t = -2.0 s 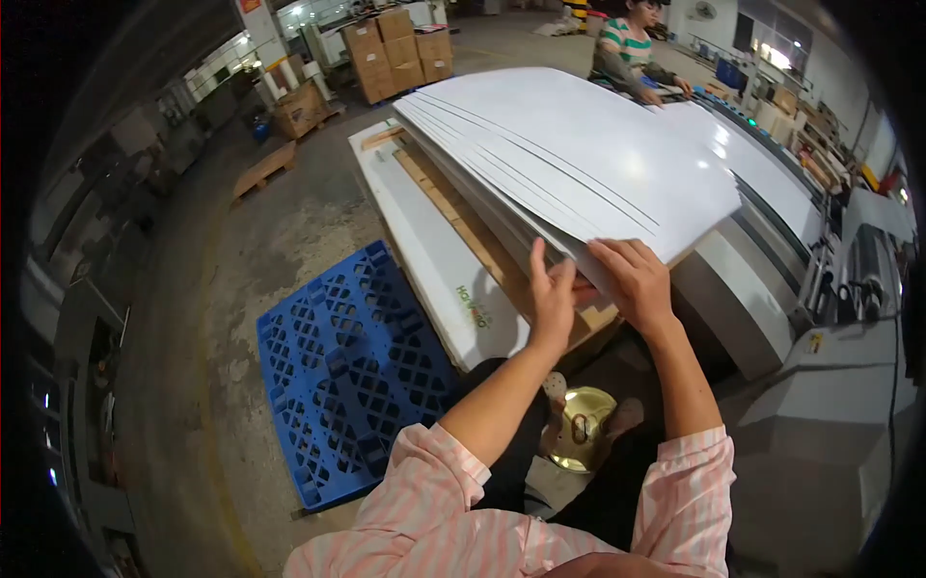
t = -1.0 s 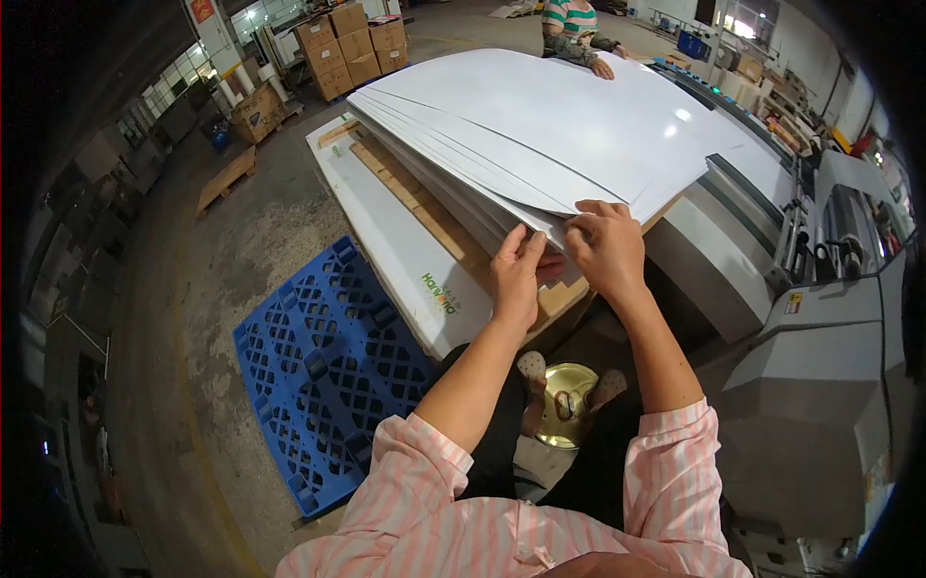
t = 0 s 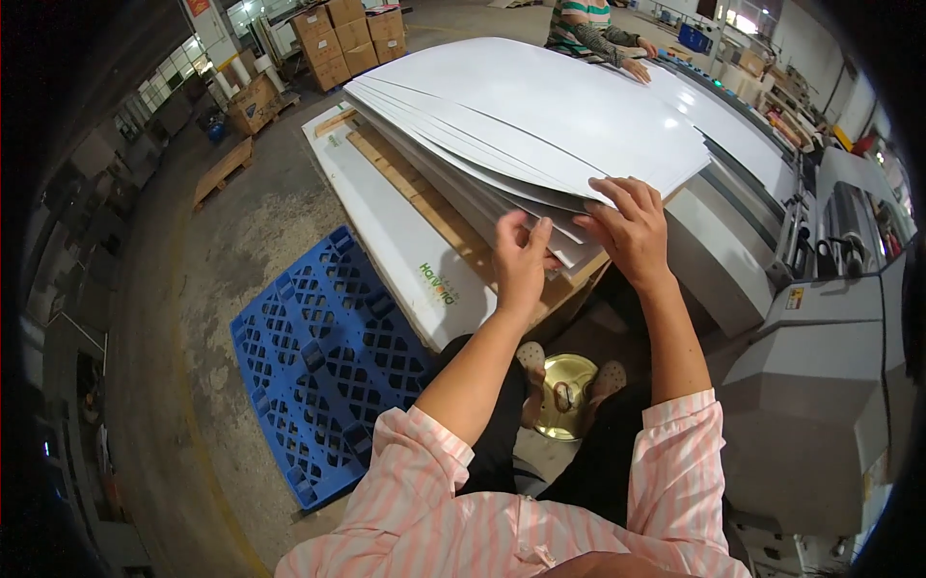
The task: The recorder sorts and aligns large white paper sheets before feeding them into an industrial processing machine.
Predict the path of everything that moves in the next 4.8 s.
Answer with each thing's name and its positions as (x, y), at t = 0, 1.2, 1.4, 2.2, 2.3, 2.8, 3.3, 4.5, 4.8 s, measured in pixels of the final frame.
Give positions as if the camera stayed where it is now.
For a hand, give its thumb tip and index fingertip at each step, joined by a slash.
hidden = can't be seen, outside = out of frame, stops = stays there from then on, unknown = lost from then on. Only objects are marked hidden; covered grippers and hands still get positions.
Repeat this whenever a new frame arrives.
stack of large white paper sheets: (535, 120) (517, 125) (522, 119) (541, 126) (545, 125) (545, 125) (543, 123) (609, 140) (570, 124)
left hand: (547, 223)/(544, 223) (565, 243)/(570, 249) (551, 234)/(564, 229) (553, 243)/(535, 223) (544, 236)/(520, 218) (546, 231)/(536, 218) (545, 234)/(541, 222) (526, 228)/(536, 224) (546, 238)/(547, 222)
right hand: (590, 220)/(598, 209) (578, 227)/(574, 210) (573, 234)/(573, 209) (583, 235)/(569, 209) (583, 240)/(565, 209) (574, 239)/(576, 224) (576, 223)/(579, 222) (550, 241)/(552, 224) (569, 221)/(566, 208)

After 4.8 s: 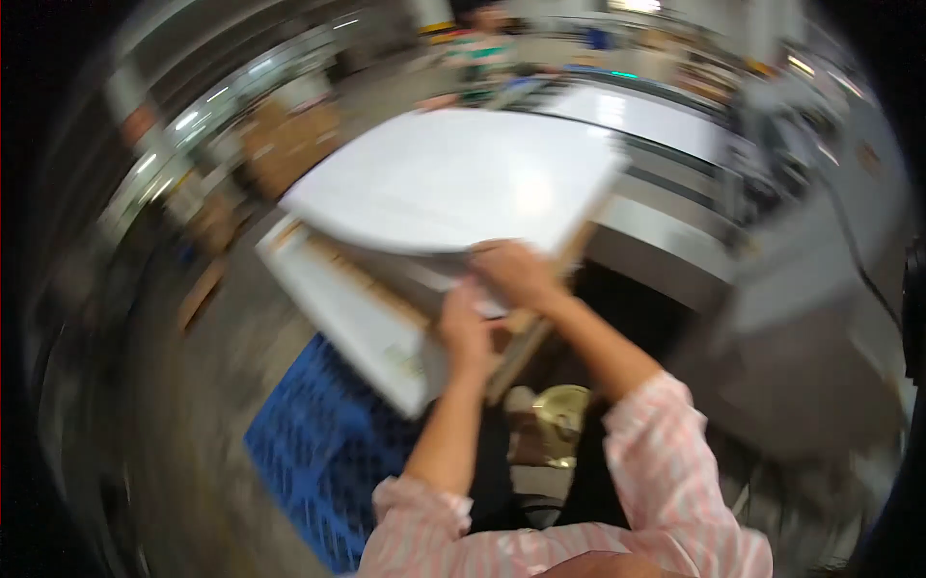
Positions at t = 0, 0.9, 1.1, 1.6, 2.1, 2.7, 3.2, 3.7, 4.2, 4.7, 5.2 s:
stack of large white paper sheets: (463, 181) (422, 195) (421, 195) (425, 195) (421, 197) (435, 197) (445, 197) (472, 192) (492, 190) (484, 187) (483, 184)
left hand: (477, 293)/(476, 278) (474, 288)/(499, 294) (488, 290)/(503, 293) (493, 290)/(504, 298) (491, 293)/(501, 299) (490, 295)/(499, 297) (489, 298)/(496, 299) (481, 296)/(483, 291) (466, 289)/(471, 282) stops
right hand: (490, 271)/(484, 260) (491, 289)/(485, 274) (496, 272)/(490, 265) (498, 271)/(500, 261) (497, 272)/(499, 268) (507, 268)/(506, 263) (516, 266)/(512, 256) (507, 285)/(508, 274) (495, 298)/(498, 274) (551, 273)/(553, 265) (596, 266)/(595, 278)

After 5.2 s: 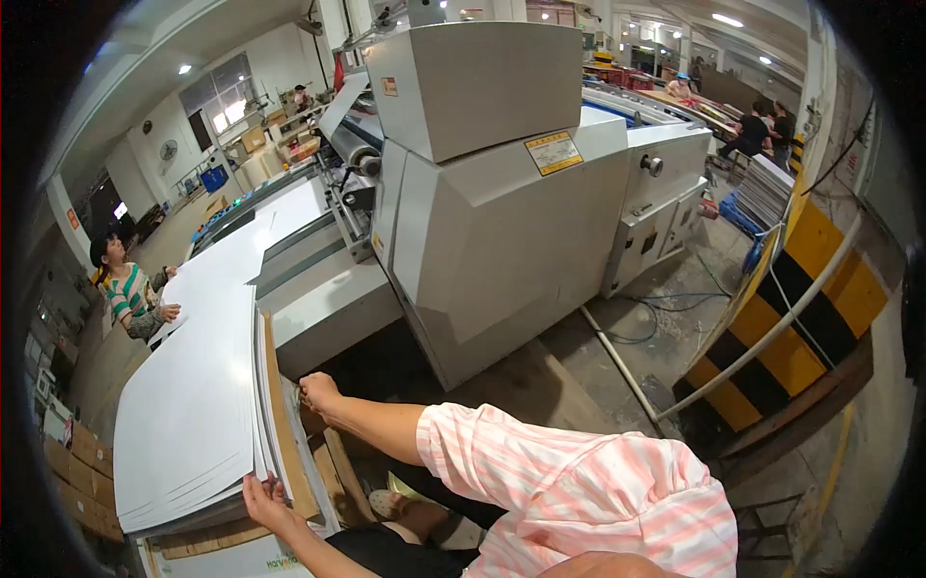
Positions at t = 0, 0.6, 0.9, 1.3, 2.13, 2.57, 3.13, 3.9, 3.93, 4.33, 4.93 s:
stack of large white paper sheets: (188, 410) (182, 416) (188, 414) (188, 416) (193, 408) (182, 420) (178, 424) (174, 443) (174, 444) (177, 438) (179, 428)
left hand: (249, 482)/(245, 475) (253, 484)/(247, 476) (253, 485)/(246, 477) (249, 484)/(243, 477) (248, 476)/(245, 467) (245, 483)/(240, 474) (246, 481)/(249, 478) (253, 474)/(261, 474) (254, 472)/(262, 472) (254, 481)/(244, 474) (245, 490)/(237, 493)
right hand: (296, 383)/(302, 391) (288, 391)/(293, 396) (287, 387)/(293, 392) (296, 374)/(299, 378) (301, 371)/(306, 378) (306, 361)/(308, 366) (249, 394)/(238, 390) (250, 453)/(242, 448) (250, 447)/(243, 442) (260, 457)/(248, 455) (248, 476)/(252, 467)

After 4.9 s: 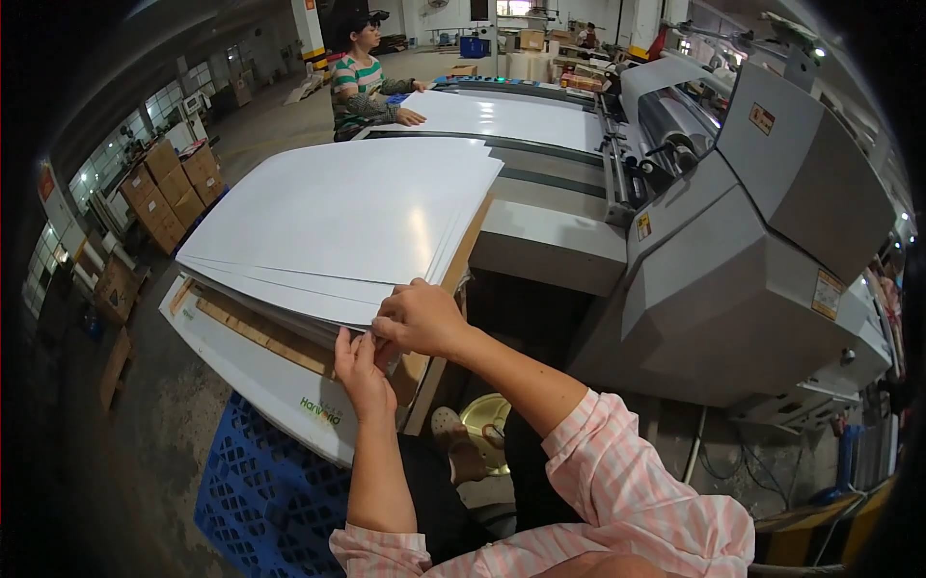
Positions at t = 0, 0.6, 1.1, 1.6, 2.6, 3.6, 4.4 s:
stack of large white paper sheets: (344, 225) (345, 220) (350, 218) (348, 223) (330, 236) (319, 235) (318, 242)
left hand: (363, 332)/(346, 323) (358, 328)/(366, 325) (372, 333)/(375, 340) (348, 331)/(357, 319) (367, 329)/(353, 319) (382, 329)/(370, 315) (370, 330)/(365, 316)
right hand: (382, 324)/(392, 319) (380, 304)/(384, 295) (380, 311)/(384, 303) (373, 334)/(370, 317) (390, 319)/(396, 312) (395, 297)/(385, 290) (396, 321)/(379, 308)

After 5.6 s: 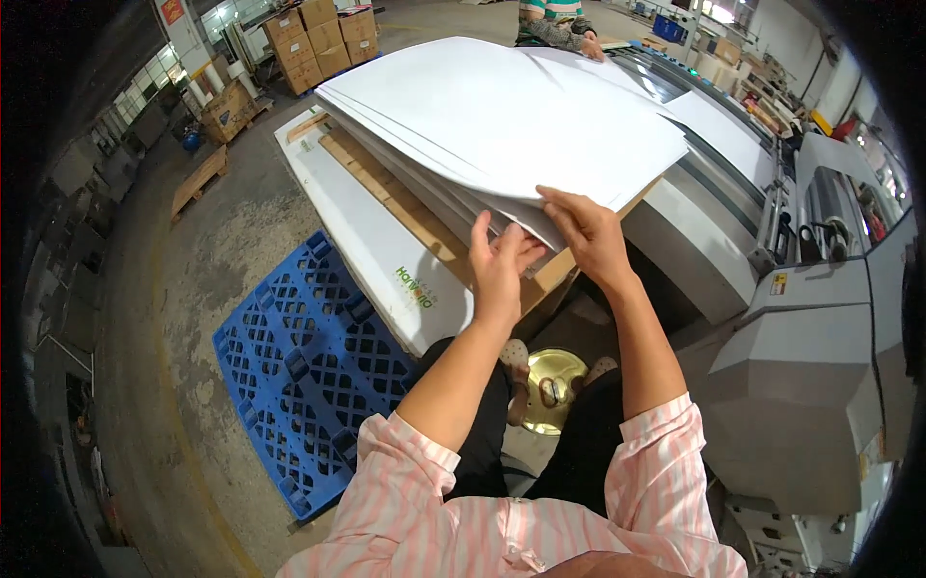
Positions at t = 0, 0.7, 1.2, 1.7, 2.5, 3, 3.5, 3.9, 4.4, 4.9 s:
left hand: (518, 228)/(499, 212) (522, 224)/(509, 213) (523, 224)/(504, 211) (535, 232)/(543, 246) (534, 232)/(541, 234) (539, 242)/(542, 229) (515, 227)/(479, 211) (518, 228)/(498, 211) stops
right hand: (560, 204)/(553, 191) (553, 231)/(559, 226) (560, 225)/(567, 212) (560, 221)/(553, 203) (556, 227)/(546, 210) (589, 179)/(570, 181) (561, 225)/(548, 208) (570, 237)/(555, 219) (563, 217)/(570, 204) (597, 174)/(577, 180)

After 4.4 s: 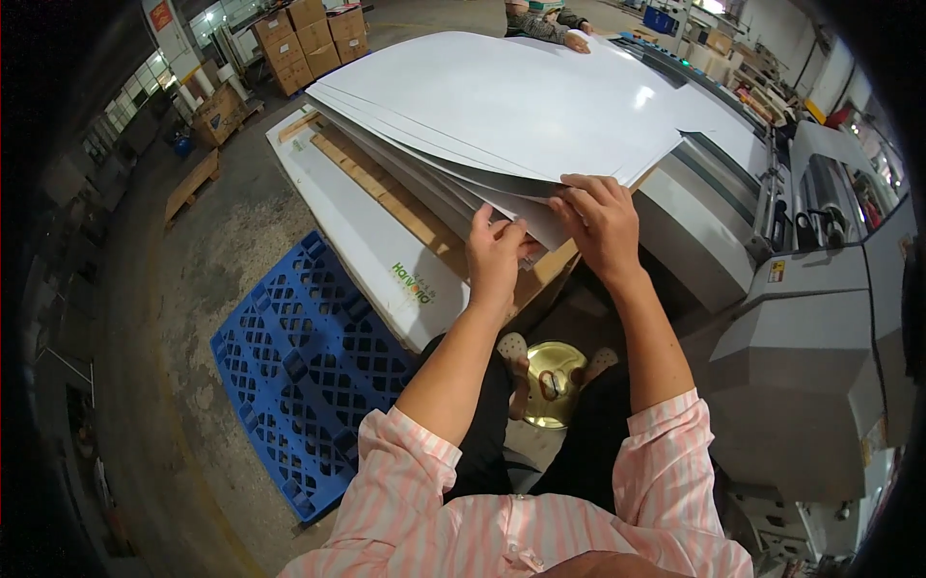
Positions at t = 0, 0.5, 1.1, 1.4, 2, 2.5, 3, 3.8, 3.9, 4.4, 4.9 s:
stack of large white paper sheets: (501, 110) (505, 99) (507, 115) (507, 116) (536, 118) (554, 119) (576, 124) (594, 124) (590, 124) (567, 129) (561, 123)
left hand: (519, 219)/(496, 203) (519, 227)/(496, 209) (515, 219)/(504, 202) (516, 217)/(503, 205) (514, 221)/(521, 223) (510, 231)/(510, 227) (499, 222)/(501, 215) (497, 244)/(498, 217) (497, 240)/(493, 215) (498, 216)/(493, 203) (492, 213)/(477, 196)
right hand: (561, 208)/(567, 195) (594, 165)/(573, 171) (559, 225)/(540, 205) (575, 229)/(554, 211) (536, 206)/(533, 191) (522, 210)/(520, 203) (532, 231)/(531, 210) (564, 158)/(547, 169) (561, 165)/(547, 173) (523, 215)/(533, 212) (520, 221)/(528, 217)

